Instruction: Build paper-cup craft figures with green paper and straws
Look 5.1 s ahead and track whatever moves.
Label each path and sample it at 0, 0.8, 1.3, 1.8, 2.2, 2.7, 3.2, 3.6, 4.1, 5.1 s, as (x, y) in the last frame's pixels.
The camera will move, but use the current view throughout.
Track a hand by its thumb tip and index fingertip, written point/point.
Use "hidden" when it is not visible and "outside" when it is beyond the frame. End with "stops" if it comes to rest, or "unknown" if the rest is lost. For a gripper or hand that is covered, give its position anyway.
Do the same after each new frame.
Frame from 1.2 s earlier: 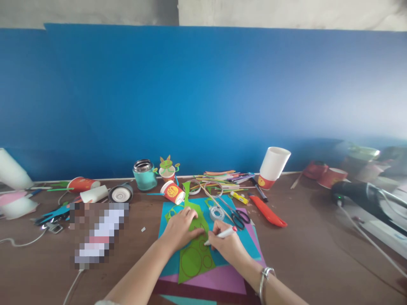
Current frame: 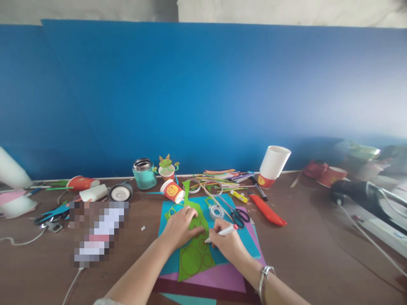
green paper piece with drawings: (194, 243) (194, 243) (194, 243) (194, 243) (194, 243) (190, 232) stops
right hand: (211, 233)/(216, 237) (210, 233)/(215, 238) (209, 233)/(215, 238) (209, 232)/(215, 238) (207, 231)/(215, 236) (208, 236)/(215, 241) (206, 238)/(213, 243) (205, 238)/(212, 243) (207, 241)/(213, 244) (208, 240)/(213, 244)

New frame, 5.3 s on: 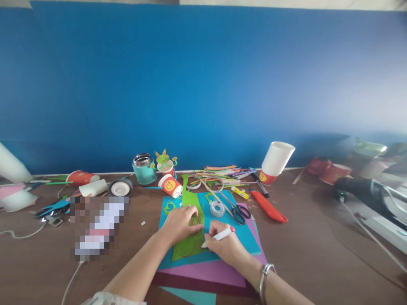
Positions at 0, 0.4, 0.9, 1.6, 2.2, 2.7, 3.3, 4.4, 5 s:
white marker with red end: (219, 237) (219, 235) (219, 235) (218, 235) (217, 235) (224, 224) (202, 228) (198, 233) (200, 232)
left hand: (202, 227)/(197, 218) (202, 227)/(197, 218) (202, 227)/(197, 218) (202, 227)/(197, 218) (202, 227)/(197, 218) (188, 218)/(186, 217) (182, 229)/(184, 224) stops
right hand: (207, 237)/(214, 240) (207, 234)/(214, 239) (207, 235)/(213, 240) (206, 233)/(213, 240) (204, 232)/(212, 239) (210, 217)/(218, 227) (189, 227)/(194, 232) (186, 232)/(192, 238) (188, 230)/(195, 235)

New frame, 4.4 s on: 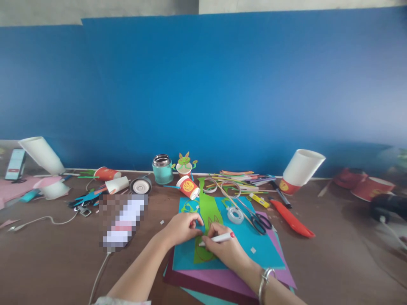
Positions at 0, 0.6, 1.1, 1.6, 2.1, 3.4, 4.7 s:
white marker with red end: (218, 239) (219, 238) (221, 239) (221, 240) (219, 240) (226, 235) (228, 234)
right hand: (205, 237)/(211, 243) (207, 235)/(214, 241) (210, 237)/(217, 241) (210, 240)/(216, 243) (206, 238)/(214, 244) (213, 233)/(220, 238) (219, 233)/(224, 237)

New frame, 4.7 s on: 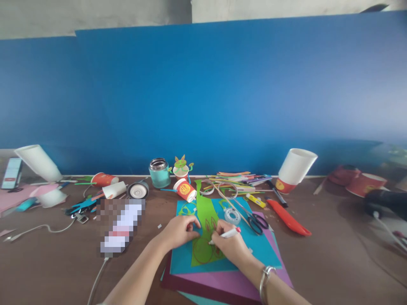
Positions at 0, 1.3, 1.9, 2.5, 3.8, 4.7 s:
white marker with red end: (225, 236) (229, 229) (217, 241) stops
right hand: (216, 234)/(221, 238) (215, 219)/(222, 232) (206, 239)/(212, 244) stops

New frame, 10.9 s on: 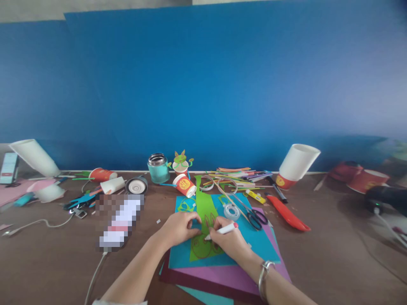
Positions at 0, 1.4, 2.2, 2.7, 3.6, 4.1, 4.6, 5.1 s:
right hand: (210, 230)/(216, 235) (212, 228)/(218, 233) (212, 221)/(220, 229) (209, 236)/(217, 239) stops

